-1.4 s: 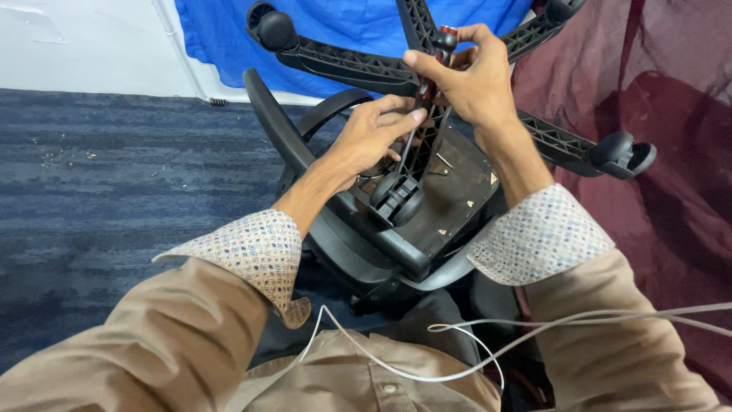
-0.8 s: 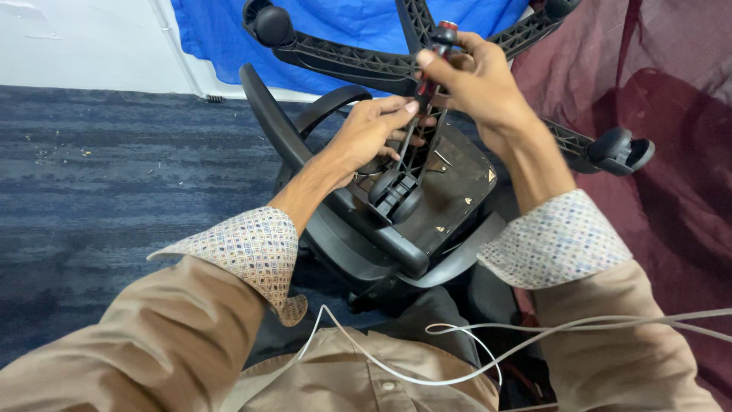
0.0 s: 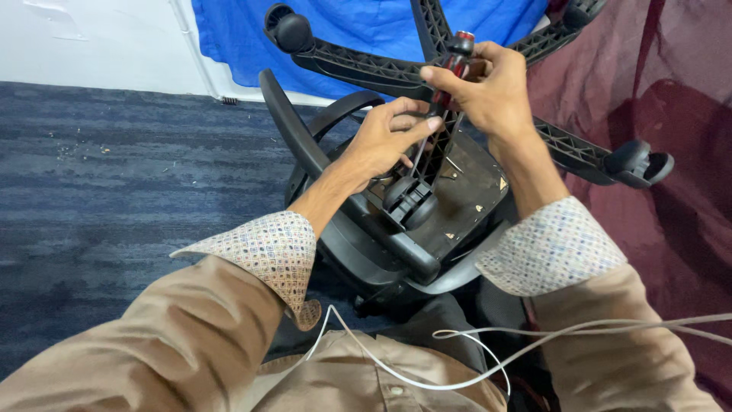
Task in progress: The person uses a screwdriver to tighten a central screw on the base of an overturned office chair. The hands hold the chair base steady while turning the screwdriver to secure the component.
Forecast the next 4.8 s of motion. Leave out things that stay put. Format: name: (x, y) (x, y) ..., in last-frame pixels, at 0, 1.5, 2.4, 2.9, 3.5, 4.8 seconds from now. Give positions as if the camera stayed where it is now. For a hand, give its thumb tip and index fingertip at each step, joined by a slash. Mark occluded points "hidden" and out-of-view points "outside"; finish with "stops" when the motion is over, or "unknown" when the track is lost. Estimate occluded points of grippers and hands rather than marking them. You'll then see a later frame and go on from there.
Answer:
right hand: (426, 71)/(445, 60) (425, 72)/(450, 52) (439, 77)/(449, 60) (438, 72)/(451, 52) (429, 68)/(453, 46) (446, 69)/(455, 40)

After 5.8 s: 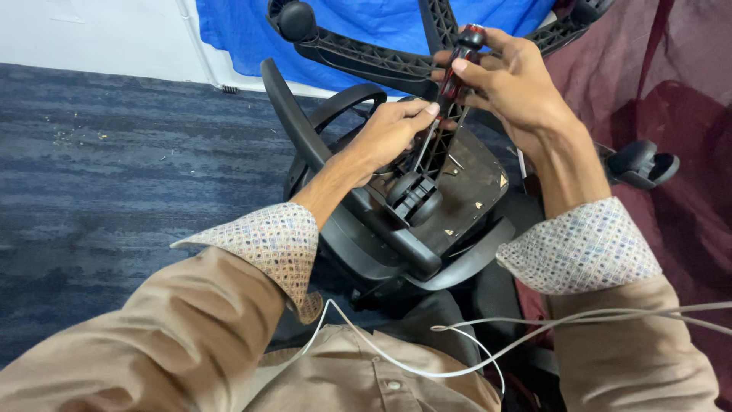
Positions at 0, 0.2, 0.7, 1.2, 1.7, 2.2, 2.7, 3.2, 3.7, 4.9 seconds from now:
left hand: (439, 112)/(449, 125) (447, 115)/(445, 110) (449, 116)/(443, 109) (448, 115)/(444, 105) (450, 113)/(446, 103) (446, 114)/(442, 110) (446, 113)/(442, 110) (445, 113)/(445, 109) (445, 110)/(448, 119) (443, 110)/(447, 116)
right hand: (457, 60)/(461, 42) (440, 65)/(463, 44) (440, 67)/(456, 48) (441, 67)/(467, 43) (442, 64)/(463, 44) (440, 67)/(461, 52) (439, 64)/(464, 49) (434, 67)/(459, 50) (438, 65)/(463, 46) (458, 70)/(459, 56)

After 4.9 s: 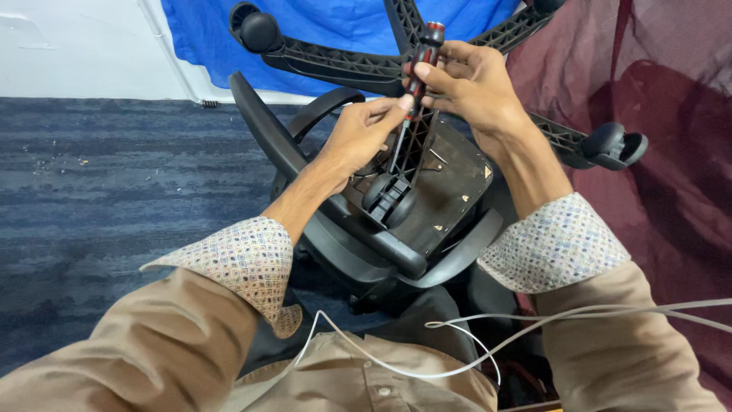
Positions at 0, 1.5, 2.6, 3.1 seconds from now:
right hand: (418, 69)/(419, 54) (407, 55)/(423, 29) (398, 67)/(421, 58) (403, 66)/(420, 52)

